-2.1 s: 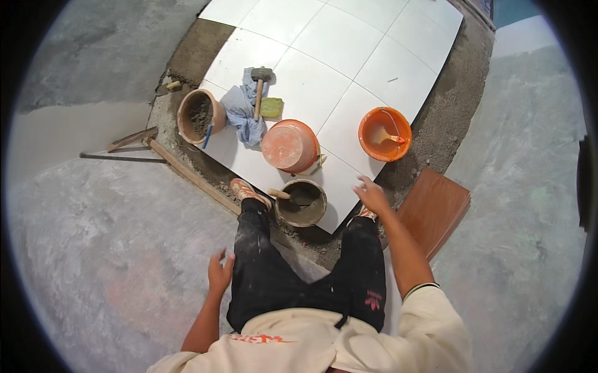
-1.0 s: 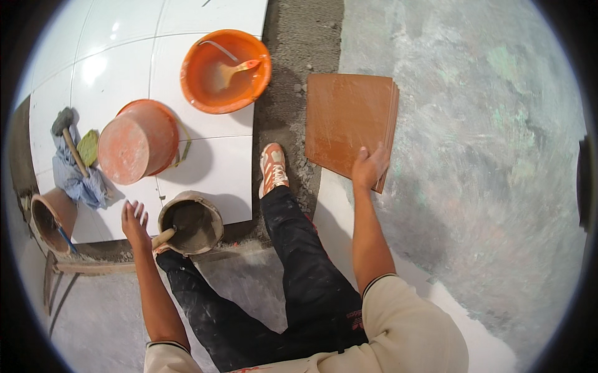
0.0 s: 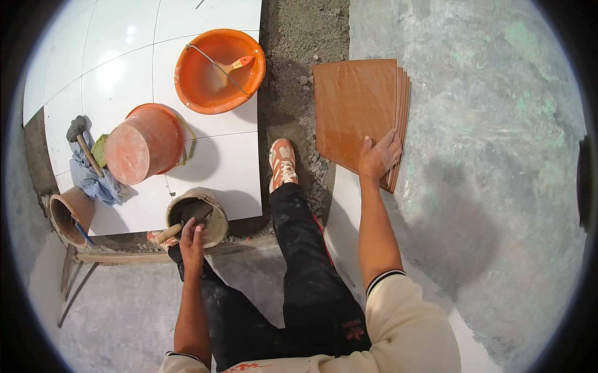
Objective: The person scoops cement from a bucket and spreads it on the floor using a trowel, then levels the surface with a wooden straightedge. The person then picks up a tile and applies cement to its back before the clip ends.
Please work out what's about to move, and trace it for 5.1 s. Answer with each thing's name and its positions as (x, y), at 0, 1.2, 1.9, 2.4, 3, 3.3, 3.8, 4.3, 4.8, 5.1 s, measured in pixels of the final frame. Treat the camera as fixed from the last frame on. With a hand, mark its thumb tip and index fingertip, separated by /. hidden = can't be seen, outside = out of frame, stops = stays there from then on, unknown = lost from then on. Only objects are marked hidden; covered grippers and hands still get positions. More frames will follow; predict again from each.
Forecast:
square brown-backed tile: (356, 112) (229, 148) (145, 155) (148, 163) stops
small bucket of wet cement: (197, 218) (197, 218) (197, 218) (197, 218) (238, 217) (264, 172) (242, 137) (245, 137) (241, 140) (239, 141)
wooden-handled trowel: (182, 226) (182, 226) (182, 226) (182, 226) (182, 226) (182, 226) (241, 159) (273, 149) (259, 157) (251, 160)
left hand: (198, 226)/(195, 218) (156, 194)/(169, 190) (107, 184)/(111, 187) (120, 237)/(122, 231) (221, 240)/(220, 229) (261, 216)/(252, 200) (262, 196)/(251, 181) (240, 192)/(229, 179) (242, 183)/(228, 173) (246, 185)/(229, 173)
right hand: (370, 139)/(396, 131) (334, 210)/(342, 165) (181, 133)/(188, 129) (230, 220)/(237, 215) (268, 212)/(268, 198) (282, 148)/(278, 137) (237, 164)/(246, 154) (267, 160)/(280, 156) (256, 167)/(266, 165) (244, 168)/(253, 170)

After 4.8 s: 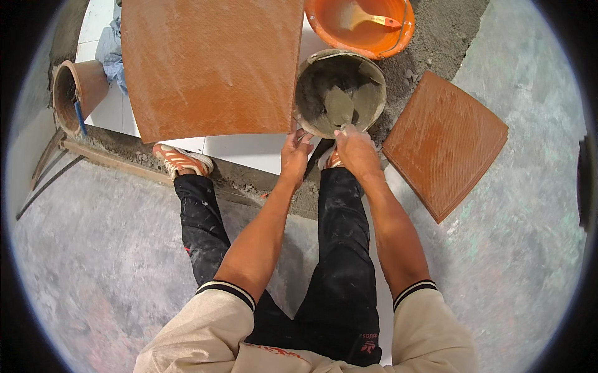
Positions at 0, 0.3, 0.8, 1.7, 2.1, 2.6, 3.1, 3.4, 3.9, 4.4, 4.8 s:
square brown-backed tile: (213, 62) (213, 62) (213, 62) (199, 51) (204, 48) stops
small bucket of wet cement: (340, 94) (341, 94) (324, 94) stops
wooden-handled trowel: (341, 121) (332, 120) (345, 129) (77, 151) (71, 172) (136, 96) (89, 134) (84, 173) (74, 193) (63, 74) (102, 28)
left hand: (309, 139)/(294, 120) (313, 144)/(296, 121) (297, 146)/(290, 127) (157, 114)/(148, 115) (162, 115)/(152, 116) (162, 116)/(153, 116) (159, 117)/(155, 114) (146, 127)/(161, 115) (155, 123)/(155, 113) (160, 123)/(155, 114) (160, 125)/(154, 118)
right hand: (340, 132)/(348, 134) (327, 125)/(331, 132) (348, 141)/(347, 151) (241, 84)/(250, 88) (275, 118)/(284, 106) (307, 83)/(312, 88) (201, 84)/(207, 94) (202, 121)/(203, 129) (228, 138)/(237, 127) (242, 10)/(257, 3) (362, 48)/(365, 48)

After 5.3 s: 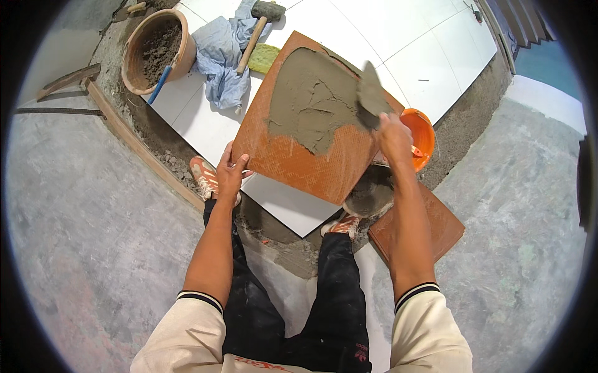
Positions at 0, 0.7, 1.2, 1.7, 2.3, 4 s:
wooden-handled trowel: (377, 105) (392, 125) (421, 130) (328, 102) (314, 165) (394, 166)
left hand: (248, 155)/(236, 141) (246, 155)/(235, 142) (245, 155)/(232, 142) (248, 155)/(237, 141) (249, 154)/(239, 140) (222, 156)/(229, 155)
right hand: (382, 115)/(385, 122) (382, 153)/(391, 145) (416, 145)/(415, 145) (340, 117)/(331, 121) (339, 166)/(339, 163) (399, 181)/(392, 180)

